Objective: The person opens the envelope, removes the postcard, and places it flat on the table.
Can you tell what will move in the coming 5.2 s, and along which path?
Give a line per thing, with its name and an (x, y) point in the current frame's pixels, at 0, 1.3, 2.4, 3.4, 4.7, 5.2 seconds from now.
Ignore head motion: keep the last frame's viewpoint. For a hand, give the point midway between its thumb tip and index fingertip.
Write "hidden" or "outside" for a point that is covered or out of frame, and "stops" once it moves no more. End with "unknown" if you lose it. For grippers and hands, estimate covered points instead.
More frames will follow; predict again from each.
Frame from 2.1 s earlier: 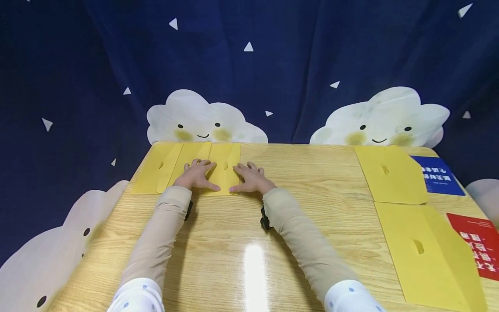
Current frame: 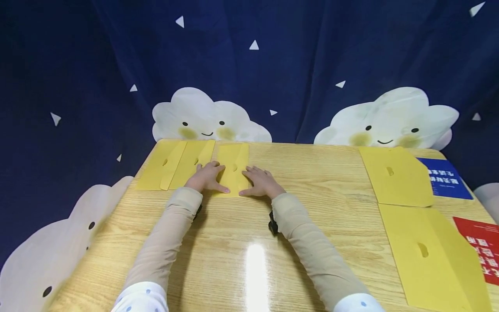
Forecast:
yellow envelope with tab closure: (232, 170) (240, 176) (248, 181) (257, 190) (267, 198) (272, 200)
left hand: (230, 178) (240, 185) unknown
right hand: (243, 182) (253, 189) (262, 195) (270, 204) unknown

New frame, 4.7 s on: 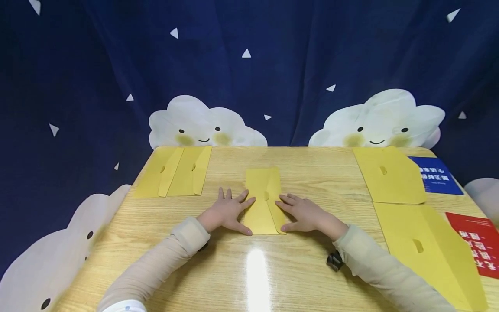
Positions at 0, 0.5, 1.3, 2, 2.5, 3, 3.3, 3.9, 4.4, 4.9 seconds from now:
yellow envelope with tab closure: (264, 200) (268, 202) (277, 205) (284, 208) (288, 210) stops

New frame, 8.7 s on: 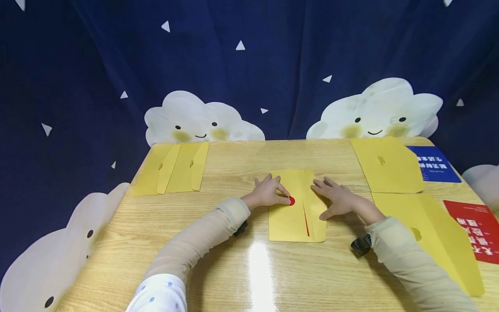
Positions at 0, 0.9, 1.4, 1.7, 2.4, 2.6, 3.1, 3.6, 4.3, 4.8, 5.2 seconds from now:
red postcard: (292, 201) (292, 201) (292, 201) (292, 201) (292, 201) (292, 201) (304, 211) (305, 209) (306, 208) (307, 206) (311, 203)

